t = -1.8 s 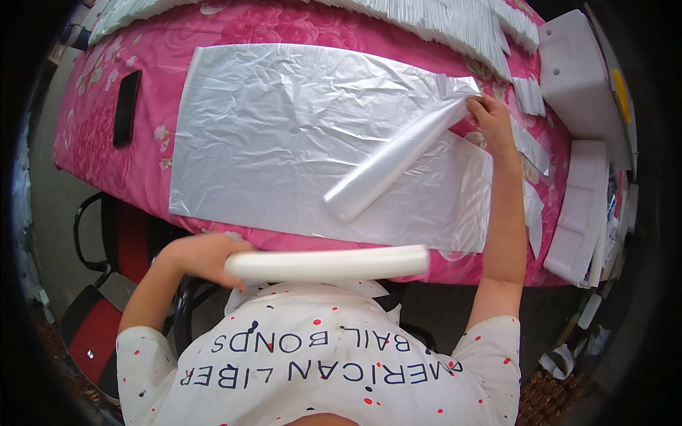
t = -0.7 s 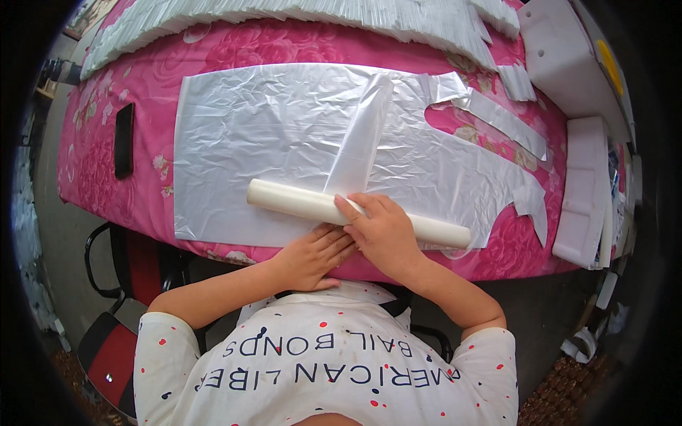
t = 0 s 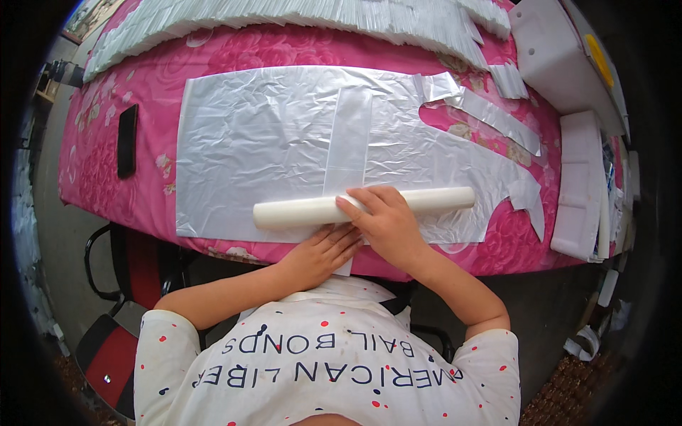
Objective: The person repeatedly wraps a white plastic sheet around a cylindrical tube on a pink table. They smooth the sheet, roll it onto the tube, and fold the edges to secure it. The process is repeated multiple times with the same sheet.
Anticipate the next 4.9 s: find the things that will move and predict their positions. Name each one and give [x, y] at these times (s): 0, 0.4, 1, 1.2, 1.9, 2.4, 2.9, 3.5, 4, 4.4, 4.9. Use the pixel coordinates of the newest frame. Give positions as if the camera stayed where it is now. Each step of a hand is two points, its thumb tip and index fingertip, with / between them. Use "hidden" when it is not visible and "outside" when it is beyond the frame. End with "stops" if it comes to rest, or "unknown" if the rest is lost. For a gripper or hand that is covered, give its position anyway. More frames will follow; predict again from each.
white cylindrical tube: [364, 207] [371, 99] [371, 110] stops
white plastic apron sheet: [347, 170] [345, 182] [345, 193] [344, 197] [349, 154] [352, 172] [341, 177] [342, 172] [339, 182] [268, 255] [452, 140]
left hand: [338, 267]/[358, 241] [336, 267]/[357, 249] [323, 249]/[338, 214] [327, 231]/[337, 194] [340, 211]/[345, 171] [329, 209]/[346, 188] [326, 208]/[323, 173] [359, 210]/[352, 152] [355, 234]/[340, 166] [258, 268]/[267, 230] [295, 258]/[279, 195]
right hand: [364, 215]/[345, 194] [362, 108]/[350, 85] [359, 222]/[346, 205] [360, 210]/[353, 198] [360, 185]/[367, 161] [367, 188]/[353, 172] [361, 194]/[360, 194] [355, 176]/[364, 190] [380, 207]/[394, 202] [305, 271]/[290, 242] [453, 142]/[460, 139]

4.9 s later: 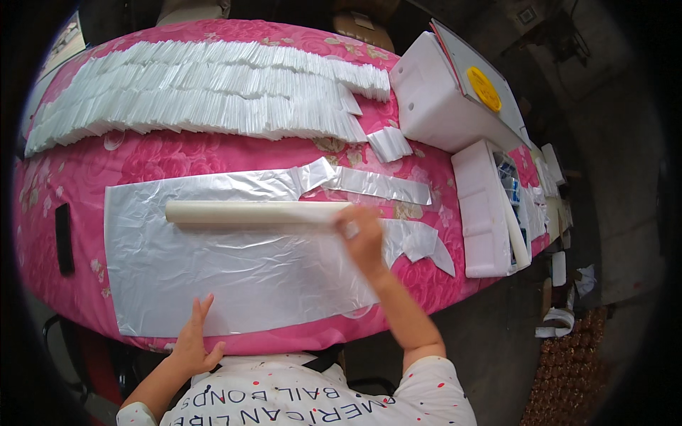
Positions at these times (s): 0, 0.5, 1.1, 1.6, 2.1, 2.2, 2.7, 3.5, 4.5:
white cylindrical tube: [260, 213] [260, 213] [255, 221] [255, 265] [264, 269] [261, 265] [261, 265] [287, 276] [287, 275]
white plastic apron sheet: [332, 224] [398, 144] [403, 140] stops
white plastic apron sheet: [256, 258] [256, 258] [256, 258] [256, 258] [256, 258] [256, 258] [256, 258] [305, 253] [217, 256]
left hand: [221, 346]/[194, 296] [221, 340]/[207, 296] [244, 319]/[239, 276] [284, 311]/[281, 269] [301, 332]/[301, 292] [347, 389]/[365, 365] [352, 425]/[371, 413] [312, 313]/[314, 276] [143, 284]/[147, 286]
right hand: [334, 225]/[339, 221] [408, 143]/[411, 142] [310, 249]/[309, 222] [367, 276]/[371, 250] [382, 258]/[388, 238] [378, 253]/[383, 233] [434, 246]/[437, 233] [439, 244]/[443, 243] [288, 350]/[310, 337]

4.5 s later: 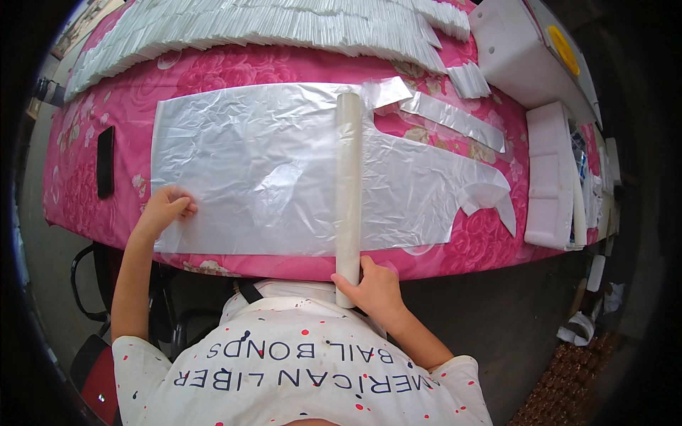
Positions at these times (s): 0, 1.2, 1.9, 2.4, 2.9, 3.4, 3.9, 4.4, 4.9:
white cylindrical tube: [348, 197] [352, 196] [356, 195] [356, 195] [356, 195] [349, 196] [217, 203] [173, 199] [203, 187]
white plastic apron sheet: [272, 179] [272, 167] [271, 166] [269, 162] [258, 161] [344, 168] [216, 175] [175, 175] [211, 150]
left hand: [187, 199]/[192, 202] [338, 210]/[338, 174] unknown
right hand: [336, 280]/[360, 269] [347, 134]/[356, 146] [530, 92]/[519, 73] [177, 171]/[181, 142] [297, 221]/[291, 185] [355, 222]/[347, 181] [201, 236]/[189, 209] [156, 203]/[149, 164] [177, 152]/[191, 133]

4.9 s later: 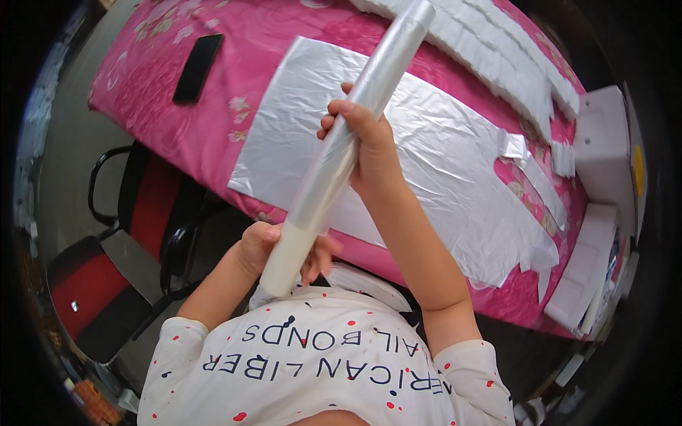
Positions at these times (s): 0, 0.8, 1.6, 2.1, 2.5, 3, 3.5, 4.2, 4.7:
white cylindrical tube: [341, 149] [337, 218] [323, 264] [418, 193] [418, 193] [509, 182] [429, 202] [457, 133] [457, 133]
white plastic apron sheet: [358, 115] [373, 194] [474, 184] [426, 177] [430, 176] [425, 182] [419, 184] [419, 203] [428, 181]
left hand: [269, 229]/[332, 240] [304, 261]/[307, 260] [282, 284]/[279, 267] [391, 230]/[411, 207] [379, 270]/[405, 233] [373, 280]/[408, 246] [376, 267]/[402, 257] [371, 263]/[401, 252] [404, 213]/[413, 183]
right hand: [343, 102]/[345, 88] [439, 138]/[433, 140] [532, 168]/[529, 169] [473, 135]/[470, 135] [480, 142]/[491, 125] [503, 207]/[517, 186] [449, 218]/[447, 194] [412, 249]/[403, 223] [429, 207]/[427, 208]

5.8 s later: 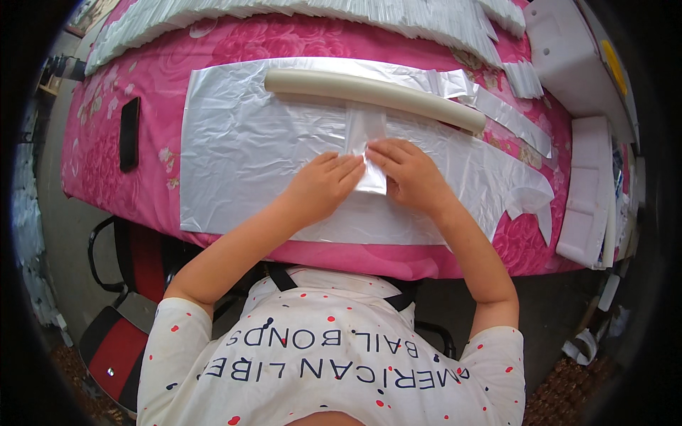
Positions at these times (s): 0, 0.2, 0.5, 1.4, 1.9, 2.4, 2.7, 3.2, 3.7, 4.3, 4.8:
white cylindrical tube: [378, 94] [378, 94] [378, 94] [378, 94] [378, 94] [378, 94] [378, 94] [378, 94] [375, 99] [391, 166] [386, 158]
white plastic apron sheet: [367, 152] [361, 186] [362, 165] [369, 165] [298, 251] [318, 236] [521, 90] [526, 84] [534, 80] stops
white plastic apron sheet: [318, 144] [318, 144] [318, 144] [318, 144] [318, 144] [318, 144] [318, 144] [318, 144] [318, 144] [389, 161] [368, 152]
left hand: [342, 189]/[362, 165] [336, 224]/[358, 195] [346, 186]/[339, 145] [382, 203]/[370, 139] [290, 265]/[304, 228] [301, 260]/[317, 226] [305, 246]/[318, 212] [304, 237]/[320, 206] [320, 230]/[335, 191] [382, 220]/[394, 167] [275, 158]/[254, 114]
right hand: [385, 174]/[372, 155] [379, 202]/[368, 191] [379, 182]/[379, 185] [376, 176]/[388, 178] [365, 247]/[367, 231] [340, 230]/[336, 221] [528, 94]/[531, 94] [536, 86]/[539, 84] [433, 135]/[439, 106] [520, 203]/[533, 187] [462, 134]/[461, 113]

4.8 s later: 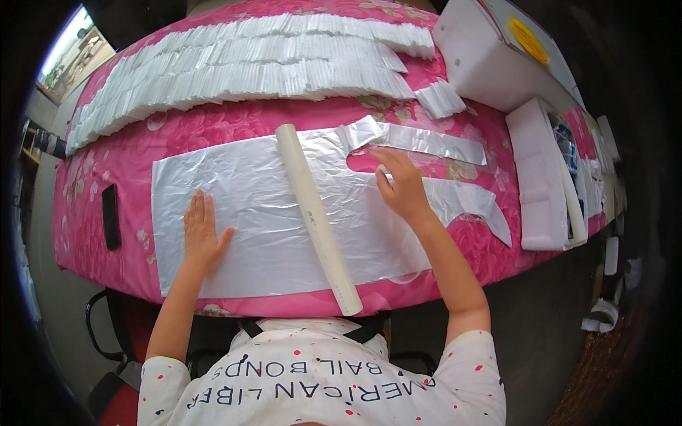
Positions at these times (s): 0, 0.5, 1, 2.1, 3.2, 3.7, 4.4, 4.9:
white cylindrical tube: [317, 219] [317, 219] [317, 219] [354, 216] [306, 240] [331, 239] [331, 242] [336, 234]
white plastic apron sheet: [298, 213] [285, 215] [310, 217] [281, 211] [281, 211] [342, 210] [281, 224] [256, 218]
right hand: [380, 175]/[374, 156] [332, 153]/[331, 132] [451, 165]/[448, 148] [364, 243]/[376, 199] [375, 236]/[382, 206] [484, 215]/[488, 207] [333, 302]/[345, 288] [335, 313]/[357, 307]

